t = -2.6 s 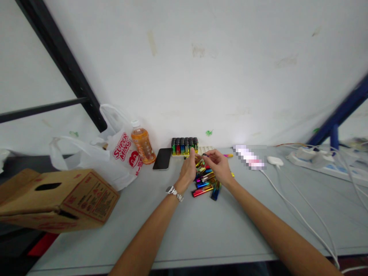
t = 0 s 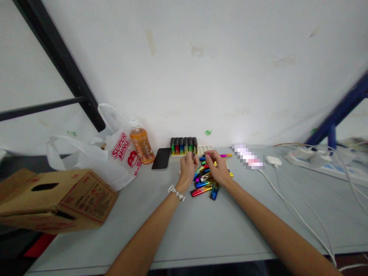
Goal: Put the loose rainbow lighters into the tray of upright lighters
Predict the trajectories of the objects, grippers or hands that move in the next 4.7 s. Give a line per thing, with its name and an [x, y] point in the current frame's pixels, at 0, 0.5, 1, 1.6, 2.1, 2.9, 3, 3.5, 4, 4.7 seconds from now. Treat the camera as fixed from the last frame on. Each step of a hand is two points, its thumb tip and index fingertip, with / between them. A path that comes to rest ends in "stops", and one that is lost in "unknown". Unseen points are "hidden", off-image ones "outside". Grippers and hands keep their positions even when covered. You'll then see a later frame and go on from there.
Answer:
yellow-green rainbow lighter: [193, 159] [193, 158] [198, 160] [202, 145] [198, 145] stops
blue-green rainbow lighter: [193, 173] [193, 173] [193, 173] [193, 173] [191, 161] [193, 158] [195, 159] [193, 159] [197, 159] [204, 148]
left hand: [192, 149]/[195, 164] [191, 148]/[196, 165] [192, 148]/[202, 162] [200, 174]/[194, 171] [200, 160]/[196, 163] [201, 152]/[199, 153] [201, 154]/[200, 152] [200, 155]/[195, 148] unknown
right hand: [206, 156]/[204, 154] [206, 156]/[203, 157] [200, 159]/[200, 155] [206, 143]/[205, 141] [199, 141]/[197, 140] [208, 148]/[207, 142] [209, 150]/[208, 145] [208, 155]/[206, 152] [201, 158]/[203, 157] [205, 144]/[206, 144]

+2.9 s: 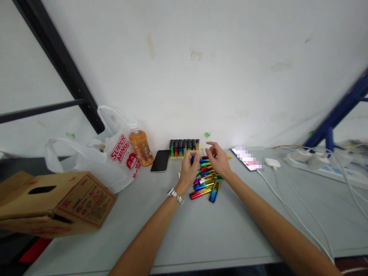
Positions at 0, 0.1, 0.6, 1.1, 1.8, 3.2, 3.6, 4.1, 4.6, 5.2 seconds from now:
blue-green rainbow lighter: [193, 160] [194, 161] [192, 161] [197, 161] [203, 150] [198, 145] [198, 145] [198, 145] [198, 145] hidden
green rainbow lighter: hidden hidden hidden hidden [198, 172] [194, 161] [191, 158] [195, 160] [206, 153] [199, 147]
gold metallic lighter: [182, 187] [182, 187] [182, 187] [182, 187] [182, 187] [182, 187] [182, 187] [182, 187] [182, 187] [187, 180]
right hand: [207, 150]/[206, 144] [209, 152]/[207, 147] [208, 157]/[206, 154] [201, 160]/[202, 159] [205, 146]/[206, 146] [209, 153]/[206, 152] [208, 155]/[206, 160] [203, 158]/[202, 158] [207, 151]/[210, 148] [200, 145]/[199, 144]

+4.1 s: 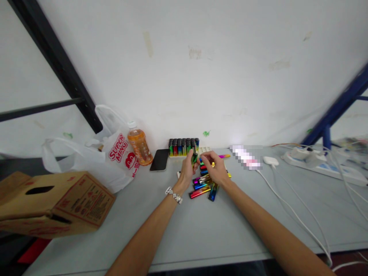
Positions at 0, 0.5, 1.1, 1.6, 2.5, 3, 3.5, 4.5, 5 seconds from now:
green rainbow lighter: [194, 159] [204, 152] [198, 146] [197, 146] [197, 146] [197, 146] [197, 146] [197, 146] hidden
gold metallic lighter: [183, 187] [183, 187] [187, 179] [189, 177] [194, 161] [191, 161] [191, 161] [200, 152] [197, 147]
left hand: [192, 149]/[198, 162] [189, 159]/[193, 162] [177, 174]/[189, 172] [186, 181]/[185, 177] [198, 155]/[198, 163] [196, 154]/[194, 166] [195, 155]/[194, 165] [193, 164]/[194, 159] [198, 176]/[197, 173]
right hand: [202, 157]/[201, 157] [206, 150]/[209, 147] [199, 144]/[198, 143] [203, 146]/[202, 141] [207, 158]/[205, 158] [207, 158]/[204, 158] [204, 159]/[204, 161] [205, 149]/[205, 147] [198, 146]/[195, 145]

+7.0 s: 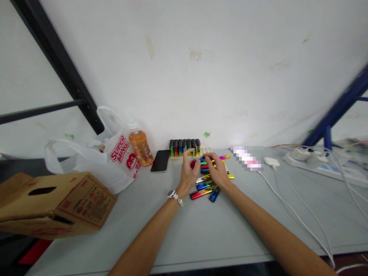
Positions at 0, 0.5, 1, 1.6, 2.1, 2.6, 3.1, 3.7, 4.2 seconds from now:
magenta-gold rainbow lighter: [193, 163] [195, 162] [200, 161] [204, 150] [199, 150] stops
silver-gold rainbow lighter: [203, 179] [203, 179] [203, 179] [204, 178] [201, 174] [191, 165] [193, 164] [190, 162] [197, 161]
left hand: [199, 160]/[194, 150] [199, 159]/[194, 149] [199, 160]/[198, 151] [201, 178]/[198, 176] [197, 177]/[193, 175] [194, 158]/[191, 158] [199, 161]/[199, 166] [197, 159]/[196, 159] unknown
right hand: [206, 157]/[203, 156] [202, 160]/[202, 162] [200, 160]/[201, 160] [203, 148]/[204, 148] [198, 148]/[198, 147] [203, 149]/[201, 142] [208, 155]/[206, 155] [207, 156]/[205, 160] [198, 163]/[201, 166]

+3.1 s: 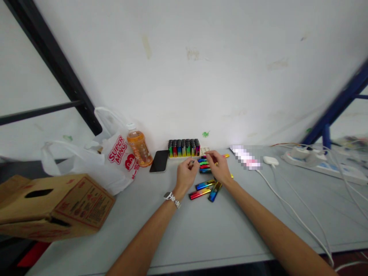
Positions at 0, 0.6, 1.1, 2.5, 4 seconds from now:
silver-gold rainbow lighter: [191, 164] [189, 163] [196, 161] [201, 142] [201, 143]
blue rainbow lighter: [205, 171] [205, 171] hidden [205, 171] [195, 161]
left hand: [198, 161]/[198, 166] [196, 159]/[194, 159] unknown
right hand: [207, 155]/[204, 155] [206, 156]/[204, 160] [196, 163]/[200, 166] [201, 140]/[199, 140] [202, 162]/[199, 159]

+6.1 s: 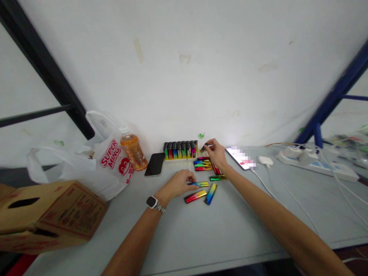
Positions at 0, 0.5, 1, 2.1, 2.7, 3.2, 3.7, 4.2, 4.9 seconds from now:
blue-gold rainbow lighter: [200, 184] [191, 169] [187, 163] [187, 165] [195, 163] [206, 152] [203, 146] stops
red-gold rainbow lighter: [195, 196] [195, 196] [195, 196] [195, 196] [195, 196] [195, 196] [194, 181] [192, 163] [183, 163]
left hand: [199, 188]/[195, 185] [194, 168]/[192, 168] [192, 158]/[190, 162] [192, 161]/[191, 173] [190, 160]/[198, 160] [203, 192]/[197, 179] [198, 181]/[193, 181] [193, 163]/[194, 164] [190, 158]/[189, 161]
right hand: [205, 146]/[206, 145] [199, 143]/[199, 143] [203, 149]/[202, 142] [199, 162]/[198, 163] [193, 163]/[198, 167] [209, 151]/[211, 149] [205, 145]/[203, 144] [205, 146]/[202, 139] [204, 150]/[203, 146]

